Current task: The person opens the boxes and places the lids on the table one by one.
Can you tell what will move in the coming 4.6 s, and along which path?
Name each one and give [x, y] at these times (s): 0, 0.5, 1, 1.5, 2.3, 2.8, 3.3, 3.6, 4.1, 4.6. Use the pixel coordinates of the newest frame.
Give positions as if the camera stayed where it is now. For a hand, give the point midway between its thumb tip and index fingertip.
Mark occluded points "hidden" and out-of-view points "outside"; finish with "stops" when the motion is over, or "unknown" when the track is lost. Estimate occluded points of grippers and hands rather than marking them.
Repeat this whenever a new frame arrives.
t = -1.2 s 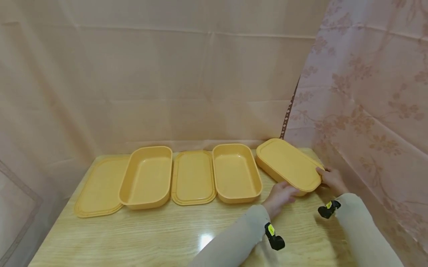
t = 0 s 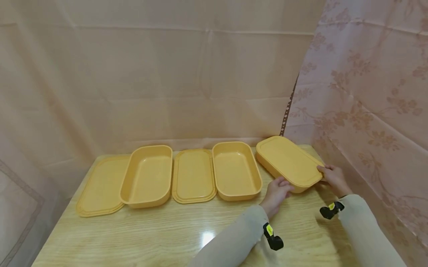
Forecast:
yellow plastic lid: [290, 160] [289, 161] [289, 162] [289, 164] [287, 167] [286, 168] [284, 168] stops
left hand: [290, 182] [287, 183] [288, 185] [285, 187] [280, 189] [278, 190] [276, 189] stops
right hand: [318, 167] [317, 169] [319, 172] [319, 173] [315, 178] [314, 180] [313, 183] [311, 183] [310, 180] [304, 180]

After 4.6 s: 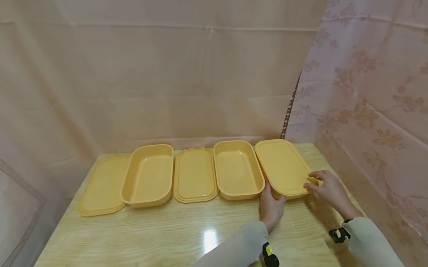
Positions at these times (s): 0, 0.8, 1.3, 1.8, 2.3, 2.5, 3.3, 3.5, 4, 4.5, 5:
right hand: [306, 180] [290, 191] [288, 195] [289, 195] [290, 195] [290, 196] [291, 194] [291, 194] [292, 193] [293, 189] [301, 184]

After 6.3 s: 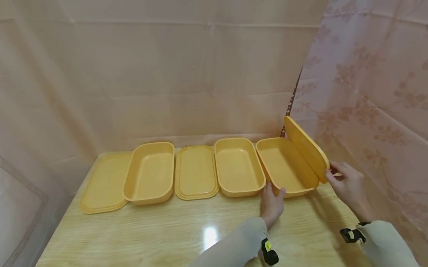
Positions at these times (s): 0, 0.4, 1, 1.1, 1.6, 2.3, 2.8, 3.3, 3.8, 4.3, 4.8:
yellow plastic lid: [307, 148] [315, 147] [318, 148] [318, 148] [321, 148] [323, 150] [322, 153] [321, 155] [322, 158] [320, 162] [319, 163]
right hand: [328, 167] [338, 164] [342, 163] [342, 164] [345, 163] [350, 165] [349, 169] [345, 173] [345, 179] [341, 181] [340, 185]

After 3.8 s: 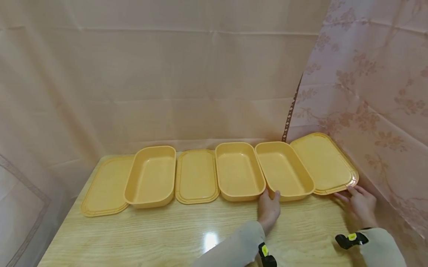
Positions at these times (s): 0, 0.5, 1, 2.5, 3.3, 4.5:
yellow plastic lid: [323, 163] [321, 167] [320, 168] [316, 169] stops
right hand: [347, 184] [343, 187] [341, 190] [337, 194] [331, 192] [312, 192]

